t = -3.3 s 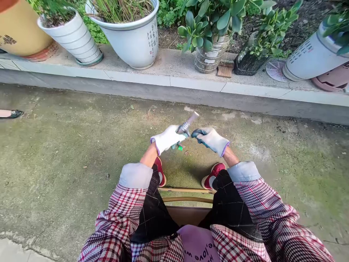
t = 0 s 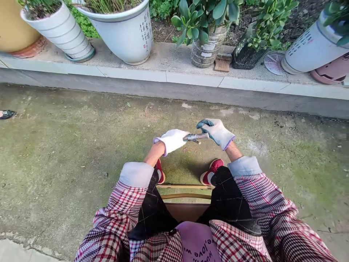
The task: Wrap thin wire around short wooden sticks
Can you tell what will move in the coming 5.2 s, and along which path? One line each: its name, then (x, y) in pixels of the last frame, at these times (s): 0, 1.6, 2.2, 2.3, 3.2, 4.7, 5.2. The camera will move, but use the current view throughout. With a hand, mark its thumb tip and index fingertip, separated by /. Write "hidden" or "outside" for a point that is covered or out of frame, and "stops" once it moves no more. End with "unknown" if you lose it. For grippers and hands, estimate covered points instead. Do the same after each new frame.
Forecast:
thick wooden stick wrapped with wire: (189, 138) hidden (190, 141) (186, 131) (192, 148) (166, 117) (173, 119)
thin wooden stick wound with wire: (195, 141) (188, 147) (189, 161) (191, 160) hidden (178, 150) (178, 150)

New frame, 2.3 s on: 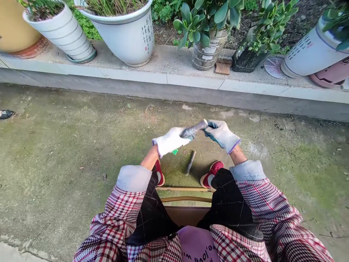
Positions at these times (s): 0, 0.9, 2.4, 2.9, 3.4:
thick wooden stick wrapped with wire: (187, 133) (193, 151) (166, 119) (174, 121) (175, 122)
thin wooden stick wound with wire: (191, 162) hidden (179, 152) stops
left hand: (192, 141)/(190, 139) (192, 146)/(191, 141) (178, 120)/(179, 117) (184, 125)/(185, 121) (187, 126)/(187, 123)

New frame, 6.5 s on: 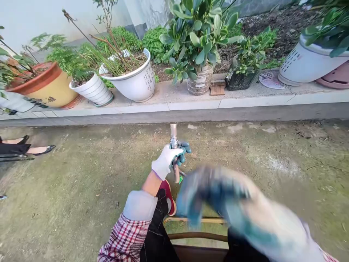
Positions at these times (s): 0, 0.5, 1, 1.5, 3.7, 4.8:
thick wooden stick wrapped with wire: (174, 149) (180, 167) (173, 163) (171, 158) hidden (188, 159)
left hand: (185, 152)/(186, 147) (190, 173)/(197, 173) (183, 169)/(189, 172) (177, 165)/(175, 160) unknown
right hand: (221, 188)/(202, 170) (185, 157)/(177, 153) (190, 158)/(192, 161) (186, 166)/(185, 169) (191, 150)/(194, 152) (195, 157)/(194, 158)

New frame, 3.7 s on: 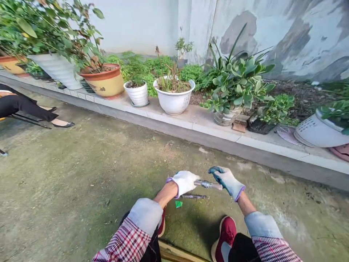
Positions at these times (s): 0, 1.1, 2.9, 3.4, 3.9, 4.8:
thick wooden stick wrapped with wire: hidden (204, 179) (197, 175) (203, 185) hidden hidden
thin wooden stick wound with wire: (194, 196) (200, 194) hidden hidden (197, 190) (198, 199)
right hand: (210, 172)/(211, 174) (212, 179)/(209, 180) (204, 187)/(200, 188) (215, 176)/(211, 174) (204, 185)/(201, 186) (203, 186)/(200, 187)

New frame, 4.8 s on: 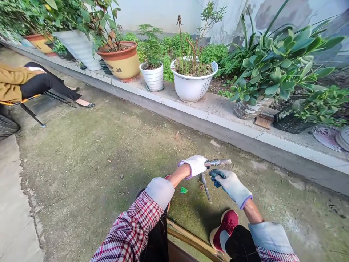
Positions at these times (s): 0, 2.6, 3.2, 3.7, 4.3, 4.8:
thick wooden stick wrapped with wire: hidden (216, 185) (206, 166) (199, 165) (202, 164) (211, 162)
thin wooden stick wound with wire: (206, 188) (208, 193) (215, 192) (218, 188) (216, 174) (214, 177)
right hand: (213, 177)/(210, 177) (213, 183)/(217, 189) (226, 171)/(224, 164) (221, 177)/(215, 176) (209, 185)/(205, 188) (216, 180)/(213, 182)

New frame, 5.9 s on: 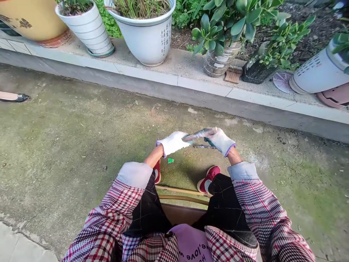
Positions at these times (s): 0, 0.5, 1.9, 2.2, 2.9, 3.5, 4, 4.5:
thick wooden stick wrapped with wire: (193, 136) (192, 145) (192, 146) (192, 144) (193, 139) (130, 112) (120, 115) (180, 128)
thin wooden stick wound with wire: (203, 146) (188, 152) hidden (198, 155) (198, 153) (189, 144) (220, 152) (220, 152)
left hand: (192, 144)/(189, 145) (186, 149)/(187, 149) (184, 150)/(186, 149) unknown
right hand: (203, 136)/(200, 137) (208, 133)/(203, 133) (205, 136)/(200, 136) (205, 135)/(200, 135) (199, 139)/(196, 140) (211, 133)/(208, 133) (229, 128)/(227, 129) (187, 138)/(185, 142)

